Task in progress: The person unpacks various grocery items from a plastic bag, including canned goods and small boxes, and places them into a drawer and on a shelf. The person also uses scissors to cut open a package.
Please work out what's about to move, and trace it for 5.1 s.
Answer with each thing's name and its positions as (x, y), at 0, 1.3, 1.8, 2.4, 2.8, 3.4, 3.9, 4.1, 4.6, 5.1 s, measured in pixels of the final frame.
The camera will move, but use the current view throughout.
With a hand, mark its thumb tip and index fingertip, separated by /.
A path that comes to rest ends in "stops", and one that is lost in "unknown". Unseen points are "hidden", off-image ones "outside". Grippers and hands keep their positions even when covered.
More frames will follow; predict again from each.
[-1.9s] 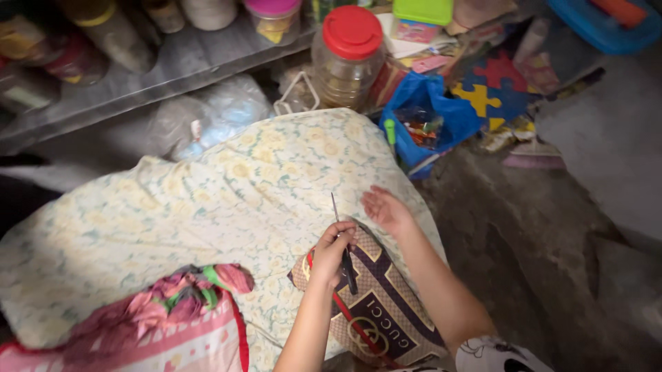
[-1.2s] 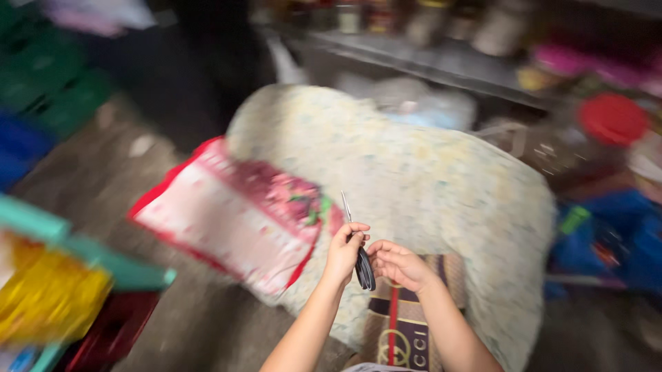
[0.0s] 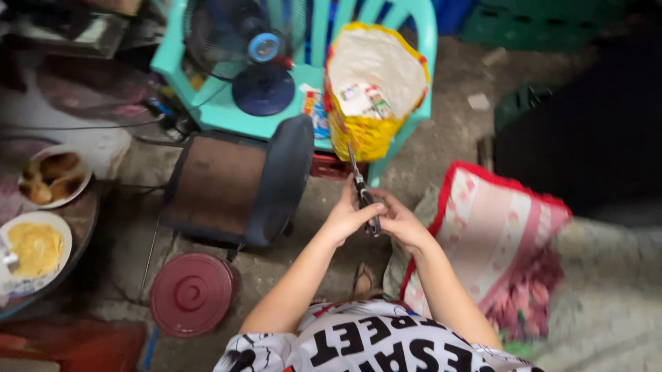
black-handled scissors: (363, 193) (256, 185) stops
yellow shopping bag with white lining: (374, 91) (374, 91) (374, 91) (365, 94) (374, 108) (382, 101) (389, 87) (389, 86) (371, 90) (371, 90)
blue 555 tuna can with gold pull-tab lid: (350, 94) (350, 94) (350, 94) (350, 94) (350, 94) (350, 94) (353, 101) (358, 106) (353, 88) (324, 105)
left hand: (380, 205)/(354, 172) (273, 138)/(256, 131) (313, 109)/(306, 100) (344, 88)/(340, 79) (358, 103)/(354, 96) (348, 83)/(347, 72) (338, 65)/(337, 54) (338, 64)/(337, 54) (338, 52)/(337, 41) (304, 85)/(296, 80)
right hand: (374, 216)/(369, 191) (281, 122)/(276, 125) (331, 99)/(326, 100) (386, 62)/(384, 61) (376, 92)/(374, 91) (358, 100)/(356, 90) (350, 97)/(350, 94) (356, 106)/(357, 96) (353, 73)/(349, 78) (321, 83)/(311, 91)

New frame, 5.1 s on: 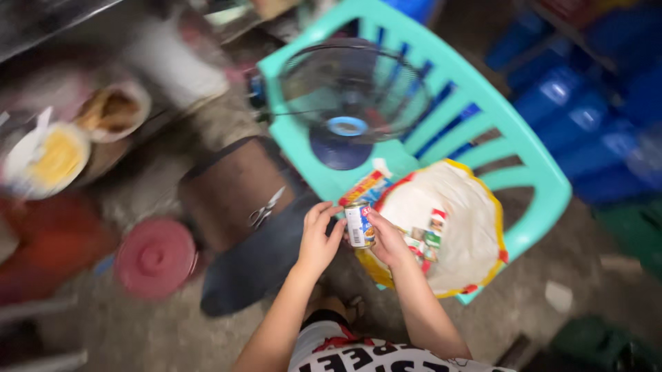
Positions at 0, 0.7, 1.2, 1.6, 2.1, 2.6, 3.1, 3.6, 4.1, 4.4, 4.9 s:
blue 555 tuna can with gold pull-tab lid: (360, 225) (152, 313) outside outside outside outside outside outside outside outside outside
left hand: (342, 220)/(339, 208) (141, 332)/(116, 321) outside outside outside outside outside outside outside outside outside
right hand: (370, 212)/(355, 208) (151, 332)/(131, 301) outside outside outside outside outside outside outside outside outside

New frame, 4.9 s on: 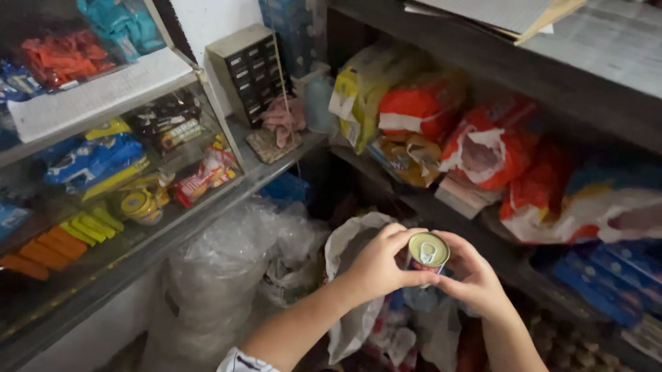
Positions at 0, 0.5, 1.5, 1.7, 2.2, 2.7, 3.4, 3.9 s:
blue 555 tuna can with gold pull-tab lid: (426, 258) (472, 192) (498, 34) outside outside outside outside outside
left hand: (434, 281)/(427, 232) (480, 195)/(471, 173) (501, 32)/(510, 21) outside outside outside outside outside
right hand: (434, 278)/(437, 235) (477, 211)/(476, 184) (501, 71)/(520, 35) (542, 13)/outside outside outside outside outside

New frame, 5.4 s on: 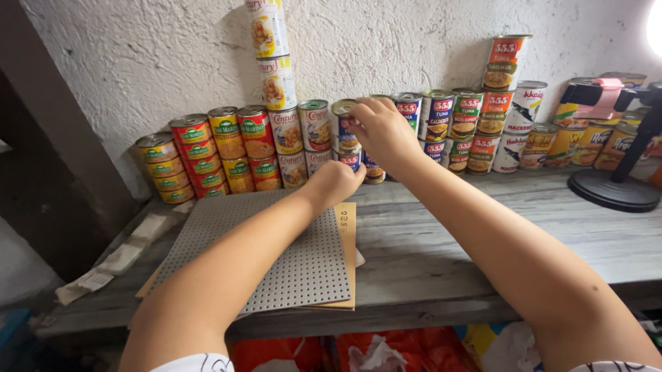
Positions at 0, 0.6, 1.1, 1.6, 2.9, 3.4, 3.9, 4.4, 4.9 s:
blue 555 tuna can: (346, 126) (346, 120) (384, 116) (384, 116) (384, 116) hidden hidden hidden hidden
left hand: (354, 175)/(364, 164) (343, 167)/(343, 168) (330, 277)/(325, 241) outside outside outside outside outside outside
right hand: (346, 125)/(352, 115) (347, 147)/(344, 142) (356, 240)/(336, 210) outside outside outside outside outside outside

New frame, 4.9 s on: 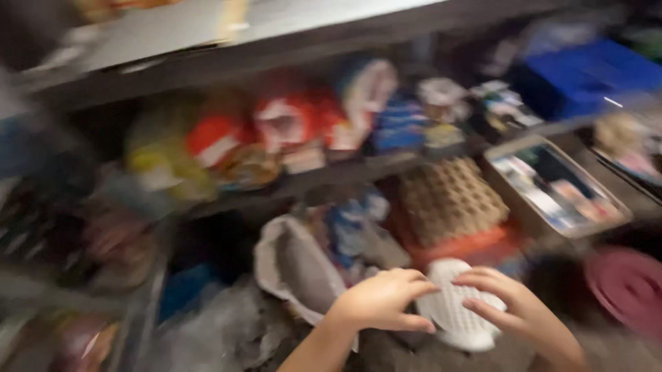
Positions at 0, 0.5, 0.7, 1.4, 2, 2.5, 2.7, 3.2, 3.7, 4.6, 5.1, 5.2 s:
left hand: (430, 331)/(436, 288) (569, 371)/(590, 335) outside outside outside outside outside unknown
right hand: (470, 305)/(457, 285) outside/(612, 351) outside outside outside outside outside unknown

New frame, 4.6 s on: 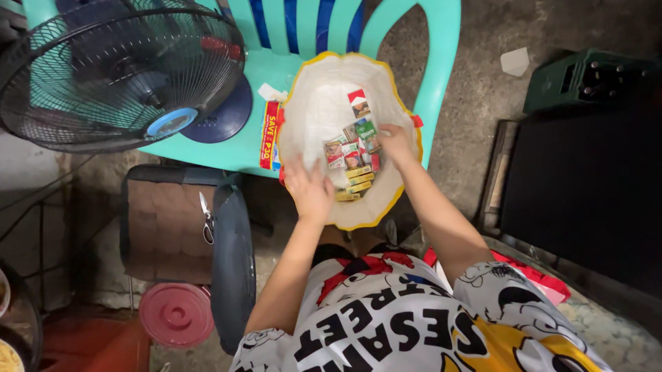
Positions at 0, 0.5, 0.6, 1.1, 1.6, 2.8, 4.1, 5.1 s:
yellow shopping bag with white lining: (350, 139) (361, 151) (361, 151) (361, 151) (361, 151) (355, 144) (391, 124) (387, 111)
green cigarette pack: (367, 134) (371, 130) (374, 131) (376, 137) (338, 145) (322, 151) (346, 141) (357, 132)
blue cigarette pack: (353, 131) (353, 131) (353, 131) (353, 131) (353, 131) (367, 131) (426, 131) (407, 101)
left hand: (326, 181)/(317, 160) (346, 182)/(336, 158) (345, 182)/(335, 158) (343, 181)/(332, 160) (344, 160)/(323, 146) (325, 160)/(313, 153) (355, 148)/(339, 147) (365, 144)/(347, 133)
right hand: (377, 137)/(380, 126) (373, 133)/(385, 120) (374, 136)/(388, 120) (376, 146)/(392, 133) (352, 151)/(345, 142) (363, 139)/(379, 123) (418, 135)/(433, 136) (405, 110)/(419, 89)

